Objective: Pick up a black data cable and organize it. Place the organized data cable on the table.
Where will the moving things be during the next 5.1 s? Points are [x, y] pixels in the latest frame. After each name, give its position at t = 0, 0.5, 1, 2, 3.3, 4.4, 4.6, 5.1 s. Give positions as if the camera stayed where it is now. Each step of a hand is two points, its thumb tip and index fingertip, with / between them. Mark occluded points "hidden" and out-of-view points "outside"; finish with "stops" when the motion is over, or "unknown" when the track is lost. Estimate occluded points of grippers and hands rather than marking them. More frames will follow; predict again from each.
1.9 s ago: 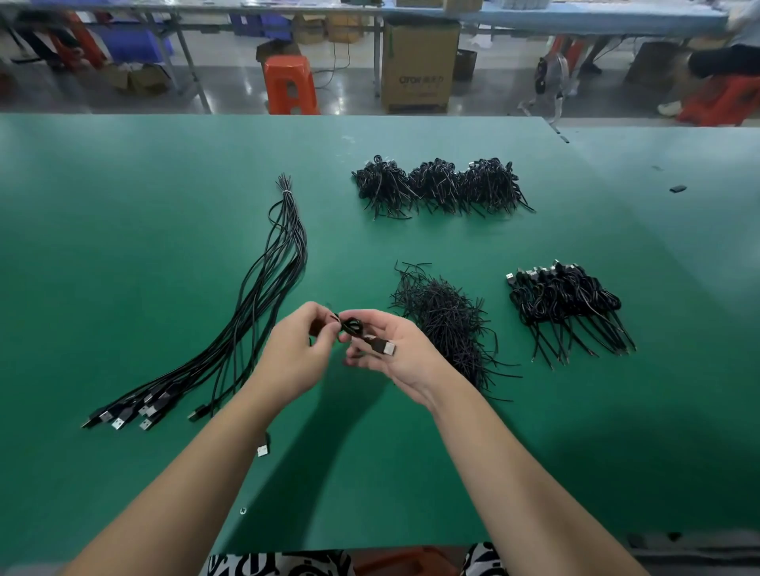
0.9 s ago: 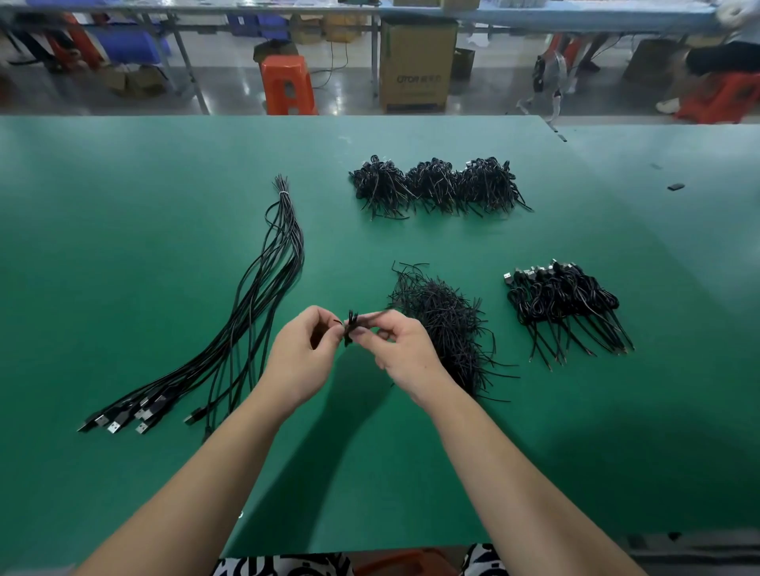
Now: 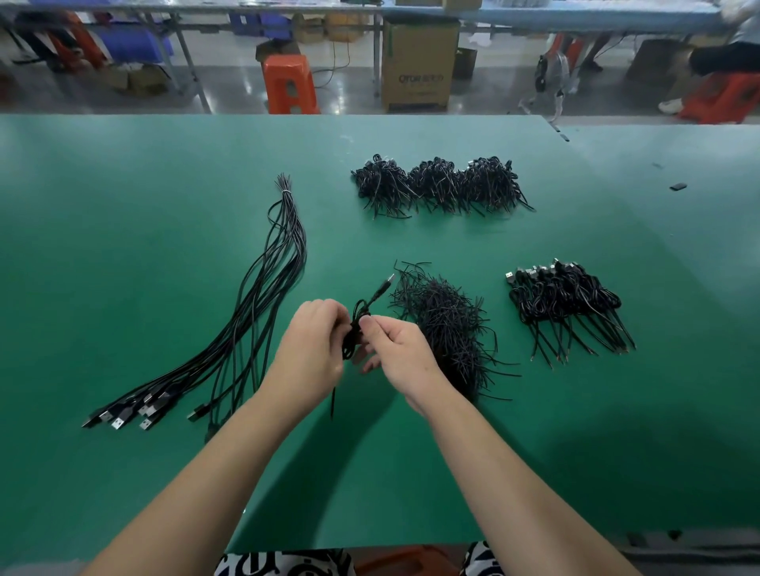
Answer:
black USB data cable: [355, 331] [359, 342] [369, 349] [528, 282] hidden hidden hidden hidden
black USB data cable: hidden hidden hidden hidden hidden [263, 334] [294, 323] [311, 293]
left hand: [336, 326]/[342, 329] [340, 333]/[348, 334] [361, 341]/[361, 337] [326, 334]/[316, 324] [318, 344]/[317, 333] [263, 301]/[262, 307] [287, 305]/[275, 286] [306, 302]/[319, 303]
right hand: [361, 321]/[350, 336] [359, 331]/[342, 340] [366, 339]/[362, 352] [515, 275]/[537, 294] [355, 344]/[350, 344] [347, 357]/[342, 355] [334, 364]/[342, 340] [322, 294]/[316, 299]

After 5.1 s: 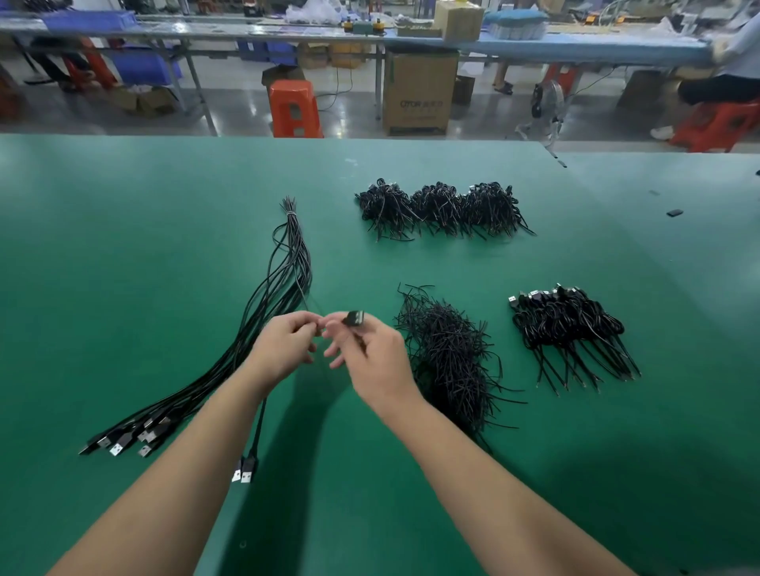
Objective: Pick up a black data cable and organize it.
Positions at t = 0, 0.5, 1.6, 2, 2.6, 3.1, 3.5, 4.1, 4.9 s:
black USB data cable: [318, 318] [364, 322] [392, 391] [361, 352] [393, 384] [353, 346] [365, 345] [317, 344] [342, 345]
left hand: [312, 326]/[325, 326] [315, 351]/[299, 379] [362, 304]/[394, 312] [312, 251]/[343, 261] [369, 337]/[371, 360] [320, 261]/[346, 276] [348, 361]/[343, 381] [323, 292]/[352, 321] [335, 302]/[362, 310]
right hand: [331, 321]/[325, 325] [467, 204]/[433, 231] [363, 325]/[371, 354] [350, 340]/[364, 367] [377, 319]/[384, 342] [365, 343]/[373, 365] [374, 337]/[378, 360] [361, 358]/[364, 380] [357, 358]/[356, 382]

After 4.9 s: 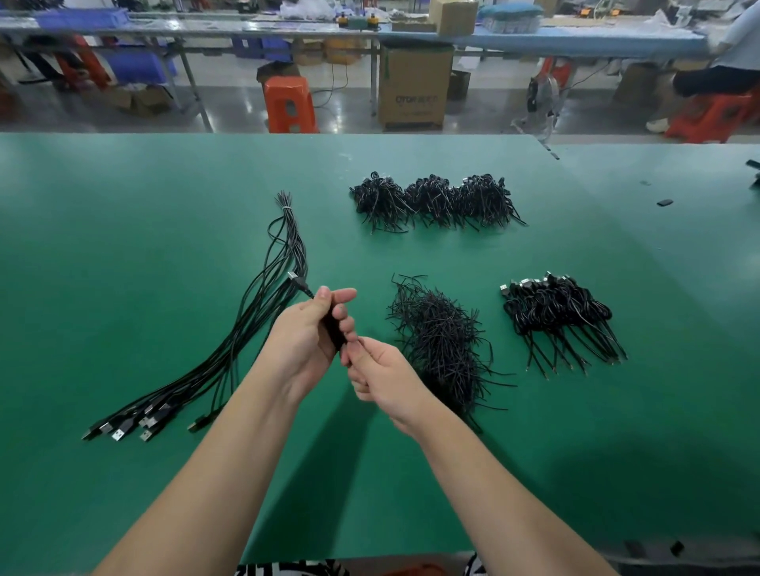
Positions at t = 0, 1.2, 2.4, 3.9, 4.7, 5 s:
black USB data cable: [334, 329] [355, 346] [339, 366] [346, 363] [341, 366] [341, 367]
black twist tie: hidden hidden hidden [305, 326] [349, 364] [349, 362]
left hand: [326, 288]/[353, 296] [344, 316]/[340, 351] [345, 320]/[317, 295] [299, 334]/[303, 332] [334, 377]/[340, 381] [320, 385]/[330, 384]
right hand: [349, 342]/[347, 364] [346, 362]/[354, 358] [340, 371]/[341, 394] [348, 371]/[344, 393] stops

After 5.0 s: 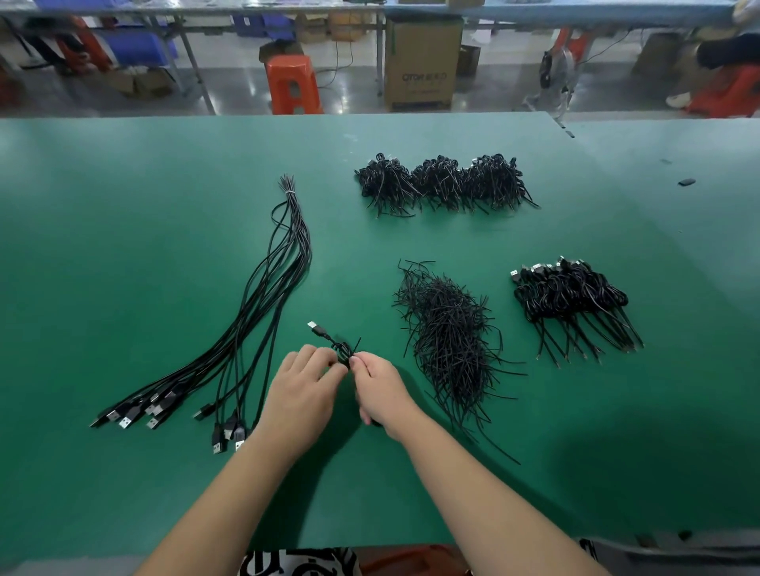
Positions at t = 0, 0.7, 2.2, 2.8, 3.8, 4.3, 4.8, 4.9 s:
black USB data cable: [346, 355] [346, 365] [347, 377] [360, 358] [364, 362] [358, 345] stops
left hand: [325, 373]/[335, 373] [344, 354]/[348, 358] [333, 359]/[328, 371] [349, 346]/[347, 343] [339, 349]/[347, 352] [343, 346]/[343, 351] [339, 339]/[338, 347] [345, 343]/[343, 352]
right hand: [354, 358]/[353, 381] [355, 363]/[350, 387] [344, 377]/[341, 377] [357, 349]/[347, 353] [355, 348]/[351, 361] [359, 333]/[359, 328] [362, 351]/[352, 328] [361, 342]/[354, 335]

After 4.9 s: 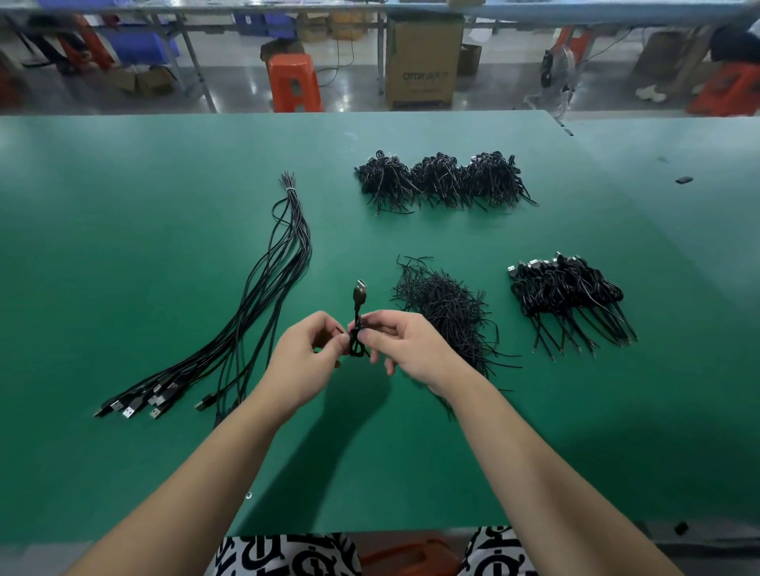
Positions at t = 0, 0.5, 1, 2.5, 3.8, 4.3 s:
black USB data cable: [356, 337] [360, 335] [374, 361] [362, 353] [514, 276] [581, 282]
left hand: [343, 335]/[340, 343] [342, 334]/[339, 340] [335, 352]/[349, 351] [351, 344]/[351, 345] [323, 332]/[310, 314] [320, 337]/[310, 321]
right hand: [359, 333]/[351, 327] [366, 338]/[355, 320] [359, 334]/[363, 337] [363, 344]/[343, 352] [496, 262]/[506, 262] [557, 275]/[589, 268]

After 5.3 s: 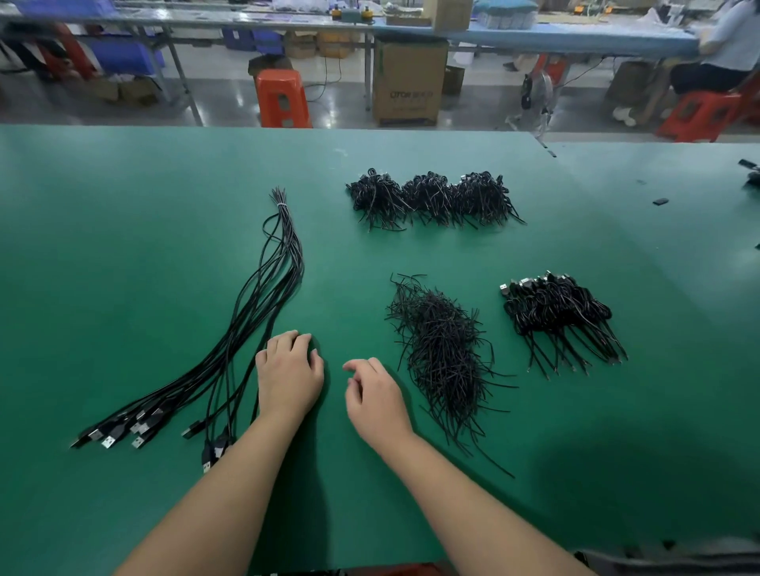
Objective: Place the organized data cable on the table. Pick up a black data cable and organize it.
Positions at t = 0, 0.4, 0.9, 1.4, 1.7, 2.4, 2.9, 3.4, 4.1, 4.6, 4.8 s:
black USB data cable: hidden hidden [257, 377] [281, 367] [315, 355] [325, 300] [371, 361] [389, 397] [392, 398] [365, 343] [371, 359]
left hand: [311, 355]/[305, 341] [258, 355]/[249, 344] [238, 363]/[245, 352] [235, 363]/[218, 348] [232, 361]/[220, 347] [231, 362]/[223, 347] [231, 363]/[223, 347] [288, 321]/[277, 315] [350, 304]/[383, 311] [348, 289]/[372, 326] [359, 349]/[355, 388]
right hand: [353, 382]/[343, 370] [344, 382]/[340, 373] [269, 422]/[249, 395] [269, 407]/[285, 392] [336, 386]/[327, 370] [336, 324]/[315, 313] [381, 263]/[371, 290] [368, 309]/[354, 328] [353, 330]/[355, 353] [367, 336]/[379, 355] [361, 333]/[370, 353]

